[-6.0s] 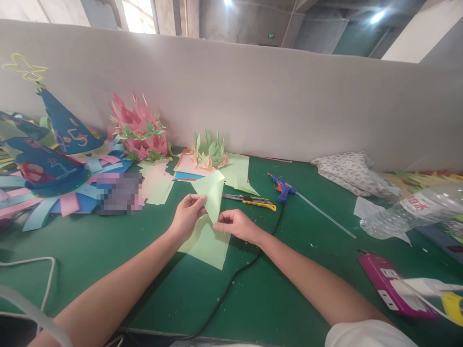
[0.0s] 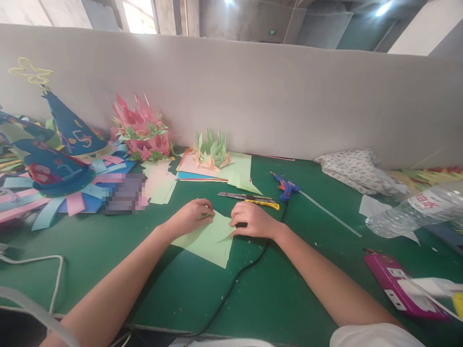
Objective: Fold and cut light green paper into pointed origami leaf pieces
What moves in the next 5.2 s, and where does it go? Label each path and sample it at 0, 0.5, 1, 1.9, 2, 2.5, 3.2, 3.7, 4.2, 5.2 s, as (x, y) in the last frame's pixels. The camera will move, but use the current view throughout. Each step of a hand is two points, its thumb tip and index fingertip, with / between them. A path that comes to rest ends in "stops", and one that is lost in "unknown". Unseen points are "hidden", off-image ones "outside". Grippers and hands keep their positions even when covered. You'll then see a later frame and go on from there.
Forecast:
light green folded paper: (216, 227) (216, 226) (217, 225) (217, 223) (217, 223) (217, 219) stops
left hand: (213, 217)/(216, 219) (213, 219)/(226, 220) (213, 219)/(214, 209) (219, 216)/(226, 221) (220, 214)/(225, 219) (222, 229)/(223, 230) (215, 217)/(217, 208) (217, 218)/(219, 220) (217, 218)/(221, 221) (210, 217)/(220, 221)
right hand: (231, 234)/(232, 230) (234, 245)/(232, 226) (230, 216)/(233, 227) (232, 238)/(224, 227) (233, 245)/(223, 225) (230, 234)/(223, 223) (227, 217)/(234, 220) (225, 218)/(233, 218) (226, 218)/(234, 219) (229, 219)/(222, 224)

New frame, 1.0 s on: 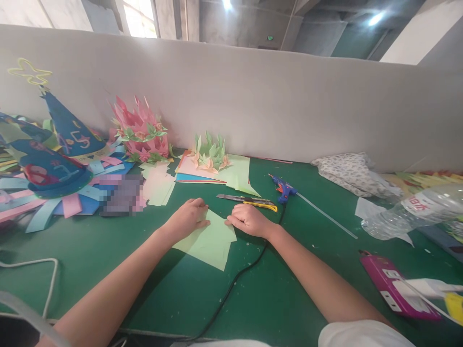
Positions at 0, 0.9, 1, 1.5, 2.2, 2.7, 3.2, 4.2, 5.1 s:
left hand: (211, 220)/(212, 211) (217, 218)/(224, 223) (218, 216)/(223, 221) (221, 230)/(221, 232) (214, 218)/(216, 209) (215, 219)/(217, 222) (216, 219)/(219, 223) (208, 219)/(218, 223) (208, 220)/(213, 225)
right hand: (229, 218)/(231, 229) (230, 239)/(223, 229) (231, 246)/(221, 227) (228, 236)/(221, 225) (226, 219)/(233, 221) (224, 220)/(232, 220) (224, 219)/(232, 220) (227, 221)/(220, 226) (215, 232)/(203, 231)

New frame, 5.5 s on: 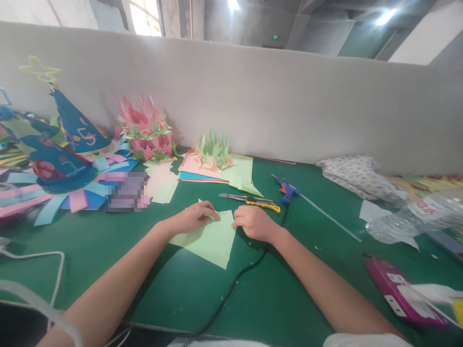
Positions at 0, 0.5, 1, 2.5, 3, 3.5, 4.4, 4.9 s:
left hand: (208, 219)/(221, 221) (209, 219)/(218, 222) (210, 220)/(214, 222) (219, 220)/(219, 215) (219, 220)/(222, 224) (217, 221)/(229, 226) (216, 222)/(228, 227) (208, 222)/(222, 229)
right hand: (241, 222)/(234, 230) (235, 224)/(222, 228) (254, 205)/(246, 210) (232, 221)/(239, 223) (232, 221)/(237, 221) (233, 221)/(237, 215) (239, 211)/(236, 210) (242, 226)/(225, 224)

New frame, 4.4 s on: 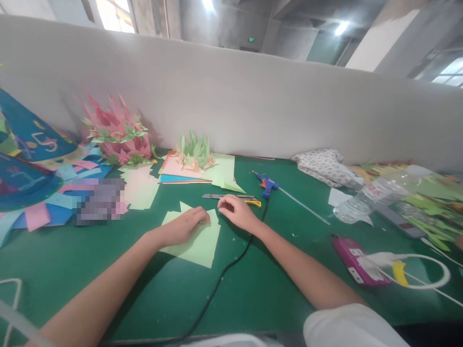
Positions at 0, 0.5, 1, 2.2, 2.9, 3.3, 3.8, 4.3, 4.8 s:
yellow utility knife: (239, 199) (239, 199) (239, 199) (233, 198) (236, 206) (237, 207) (237, 212) (234, 214) (228, 215)
left hand: (200, 223)/(211, 226) (190, 224)/(205, 229) (190, 221)/(203, 225) (203, 226)/(206, 209) (199, 221)/(201, 219) (194, 212)/(198, 215) stops
right hand: (222, 209)/(219, 208) (226, 223)/(209, 223) (214, 230)/(198, 228) (236, 201)/(231, 194) (229, 212)/(219, 208) (226, 211)/(216, 211) (228, 214)/(217, 214) (230, 216)/(220, 216) (223, 220)/(215, 218)

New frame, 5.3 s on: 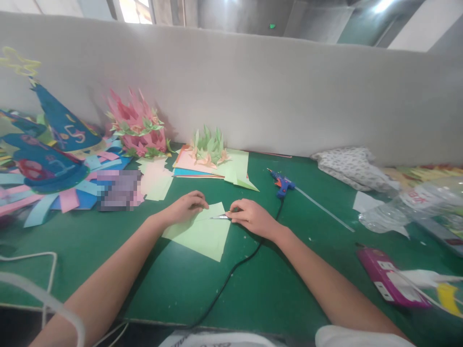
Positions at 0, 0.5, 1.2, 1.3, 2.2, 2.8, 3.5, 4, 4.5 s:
light green folded paper: (212, 211) (211, 211) (210, 211) (210, 211) (212, 214) (214, 208) (219, 211) (241, 182) (248, 179)
yellow utility knife: (237, 215) (234, 217) (225, 219) (219, 222) (246, 205) (251, 206) stops
light green paper strip: hidden hidden hidden hidden hidden hidden (206, 217) (178, 181) (163, 180)
left hand: (204, 207)/(209, 209) (204, 207)/(209, 209) (204, 208)/(209, 210) (204, 207)/(209, 210) (211, 209)/(210, 208) (212, 201)/(213, 205) (212, 202)/(211, 201) (170, 182)/(178, 181) (164, 185)/(168, 181)
right hand: (232, 219)/(226, 217) (229, 220)/(223, 219) (221, 224)/(216, 221) (221, 225)/(215, 223) (229, 211)/(223, 198) (226, 207)/(226, 202) (227, 205)/(233, 197) (256, 183)/(254, 182) (258, 187)/(252, 185)

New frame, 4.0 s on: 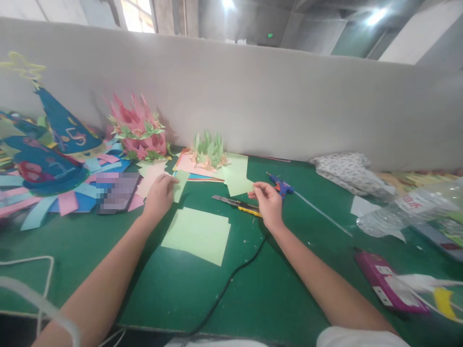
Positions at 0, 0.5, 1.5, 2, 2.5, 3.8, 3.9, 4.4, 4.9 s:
light green paper sheet: (198, 235) (198, 235) (203, 234) (205, 218) (218, 228) stops
light green paper strip: (179, 185) (164, 183) (160, 189) stops
left hand: (171, 186)/(179, 184) (165, 188)/(169, 184) (211, 240)/(216, 214) (207, 200)/(202, 201) (214, 201)/(215, 208) (218, 213)/(215, 208) (218, 215)/(216, 208) (218, 220)/(217, 209) (218, 219)/(217, 210)
right hand: (256, 187)/(254, 186) (258, 191)/(251, 189) (223, 222)/(216, 212) (228, 210)/(233, 195) (233, 215)/(225, 211) (222, 214)/(221, 211) stops

